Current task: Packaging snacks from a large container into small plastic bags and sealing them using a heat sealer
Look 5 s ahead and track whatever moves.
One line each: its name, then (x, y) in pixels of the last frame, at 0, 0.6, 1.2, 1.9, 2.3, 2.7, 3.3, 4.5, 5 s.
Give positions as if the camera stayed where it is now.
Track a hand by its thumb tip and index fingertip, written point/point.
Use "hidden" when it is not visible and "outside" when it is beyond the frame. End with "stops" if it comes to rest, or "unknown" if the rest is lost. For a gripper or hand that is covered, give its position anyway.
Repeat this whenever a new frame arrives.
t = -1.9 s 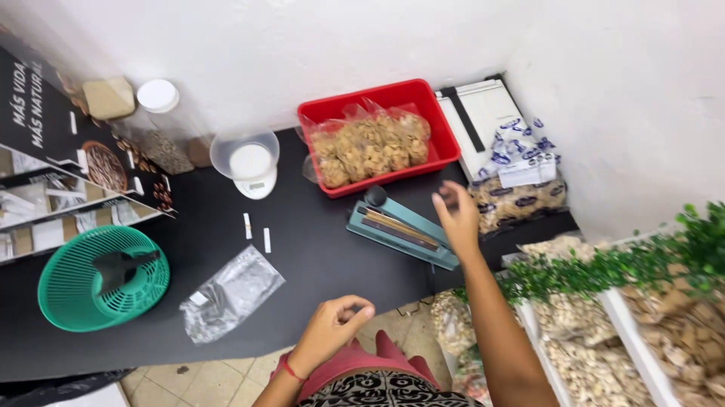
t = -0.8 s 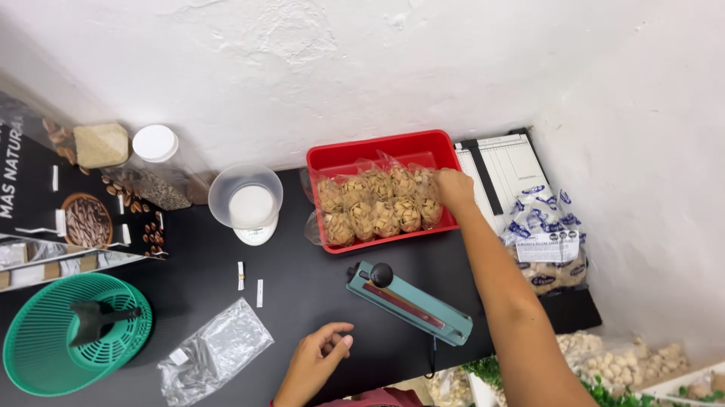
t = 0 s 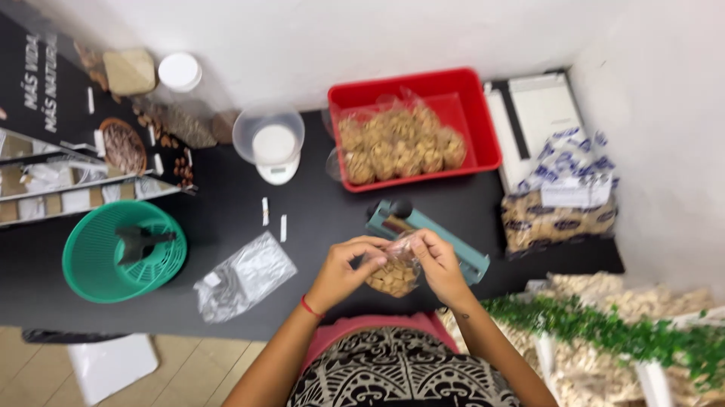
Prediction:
small clear bag of snacks: (394, 271) (363, 284) (361, 280) (368, 275) (376, 270) (350, 253) (381, 256) (369, 268) (359, 279)
left hand: (388, 260)/(389, 259) (365, 274)/(360, 272) (349, 295)/(364, 269) (358, 262)/(360, 264) (368, 250)/(374, 250) (320, 234)/(331, 234) (365, 306)/(355, 239) (359, 298)/(353, 246) (358, 294)/(358, 268)
right hand: (414, 234)/(404, 247) (369, 285)/(373, 272) (383, 286)/(382, 286) (390, 277)/(407, 251) (360, 291)/(373, 257) (379, 282)/(378, 279) (363, 289)/(380, 249) (350, 294)/(375, 243) (354, 299)/(362, 267)

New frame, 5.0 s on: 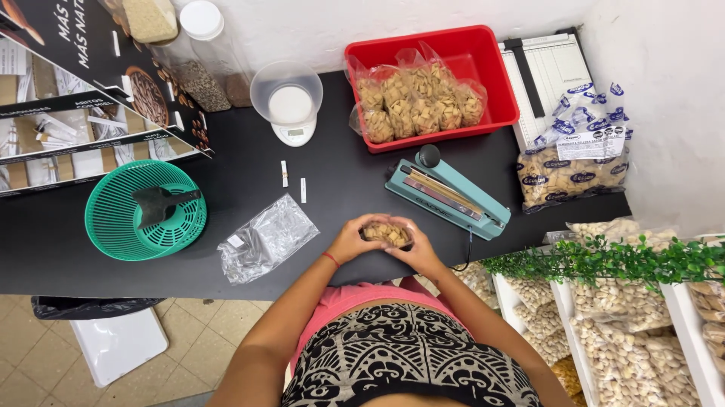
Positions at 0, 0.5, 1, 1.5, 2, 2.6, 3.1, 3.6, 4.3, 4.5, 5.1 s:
left hand: (388, 246)/(387, 220) (370, 226)/(375, 225) (368, 220)/(372, 217) (367, 220)/(365, 219) (364, 214)/(366, 212) (372, 221)/(377, 222) (368, 218)/(370, 219) (359, 212)/(363, 217) (359, 225)/(355, 208) (361, 221)/(360, 214) (356, 209)/(363, 212)
right hand: (383, 252)/(390, 220) (406, 232)/(404, 229) (412, 226)/(408, 222) (416, 219)/(412, 220) (408, 217)/(399, 216) (395, 224)/(391, 221) (381, 222)/(379, 219) (402, 215)/(400, 212) (401, 218)/(394, 217) (403, 218)/(395, 218) (380, 239)/(386, 219)

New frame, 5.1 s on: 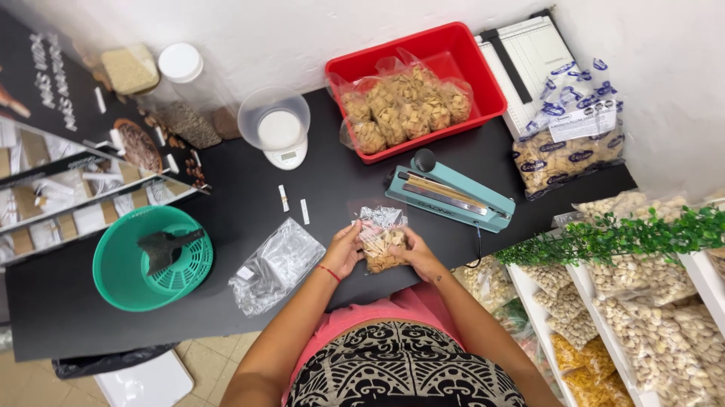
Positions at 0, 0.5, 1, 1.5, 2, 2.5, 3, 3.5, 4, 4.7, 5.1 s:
small clear bag of snacks: (383, 242) (420, 208) (439, 205) (442, 216) (439, 212) (443, 208) stops
left hand: (360, 223)/(367, 225) (411, 175)/(411, 178) (421, 181)/(412, 183) (460, 203)/(475, 193) (459, 203)/(479, 200) (412, 195)/(424, 177) (462, 124)/(451, 148) (454, 138)/(428, 156) (444, 144)/(421, 160) (425, 145)/(416, 158) (426, 145)/(417, 158)
right hand: (388, 249)/(391, 228) (423, 216)/(429, 202) (446, 209)/(447, 206) (450, 207)/(449, 206) (450, 207)/(448, 208) (451, 210)/(452, 210) stops

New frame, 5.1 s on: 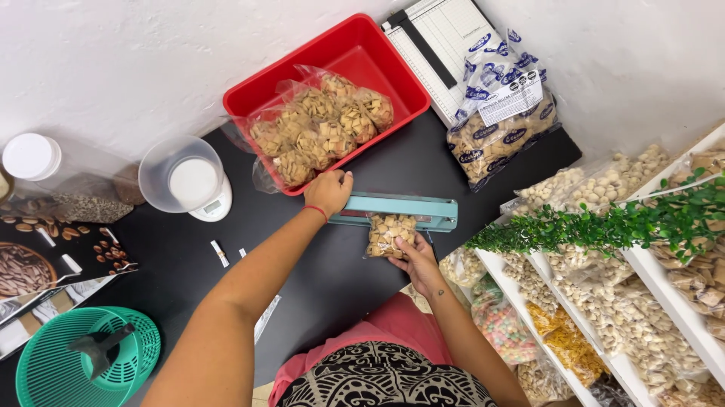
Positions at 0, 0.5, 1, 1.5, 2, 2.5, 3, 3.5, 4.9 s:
small clear bag of snacks: (391, 235) (391, 235) (391, 234) (393, 239) (386, 246) (390, 235) (391, 233) (364, 264) (330, 301)
small white paper label: (242, 253) (242, 253) (242, 253) (242, 253) (242, 253) (242, 253) (242, 253) (242, 253) (285, 273)
left hand: (351, 174)/(347, 186) (352, 175)/(348, 185) (374, 159)/(376, 181) (376, 240)/(390, 217) (412, 240)/(428, 218) (362, 247)/(362, 204) (366, 218)/(374, 221) (341, 234)/(346, 222) (294, 276)/(273, 252)
right hand: (397, 239)/(401, 230) (396, 238)/(401, 229) (398, 239)/(401, 231) (400, 238)/(401, 231) (397, 238)/(399, 231) (396, 236)/(398, 231) (402, 234)/(401, 232) (371, 273)/(371, 250) (315, 289)/(313, 268)

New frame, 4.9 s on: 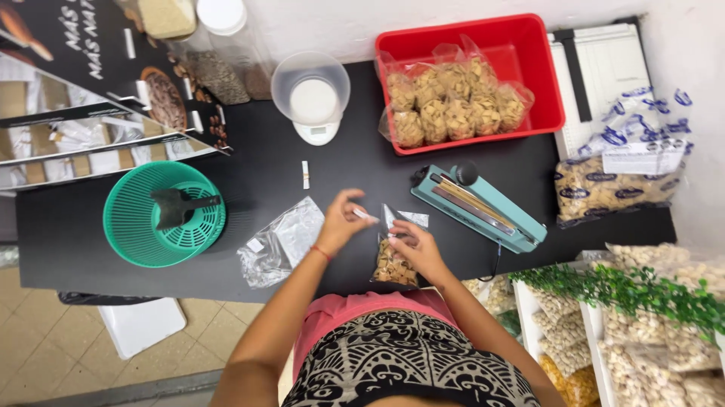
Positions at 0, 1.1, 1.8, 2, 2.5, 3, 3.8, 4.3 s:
small white paper label: (365, 216) (426, 219) (411, 222) (408, 228) (408, 233) (405, 231) stops
left hand: (373, 222)/(362, 193) (397, 213)/(398, 212) (401, 226)/(398, 223) (399, 226)/(395, 223) (399, 229)/(397, 225) (394, 220)/(394, 217) stops
right hand: (389, 242)/(392, 223) (436, 226)/(435, 223) (420, 223)/(426, 222) (414, 232)/(420, 227) (420, 242)/(414, 234) (421, 233)/(418, 233) (417, 237)/(412, 236) (418, 237)/(409, 233)

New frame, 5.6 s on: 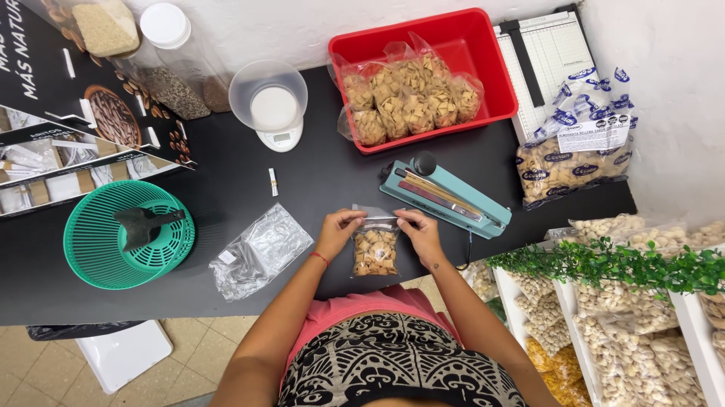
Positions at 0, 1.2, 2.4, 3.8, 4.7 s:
small clear bag of snacks: (375, 248) (381, 232) (442, 222) stops
small white paper label: (379, 219) (392, 217) (457, 197) stops
left hand: (361, 219)/(366, 213) (391, 209)/(387, 209) (459, 185)/(468, 184) (435, 189)/(456, 174) (428, 179)/(429, 168)
right hand: (398, 221)/(396, 210) (377, 254)/(382, 221) (447, 225)/(445, 222) (452, 231)/(449, 227) (452, 230)/(448, 227)

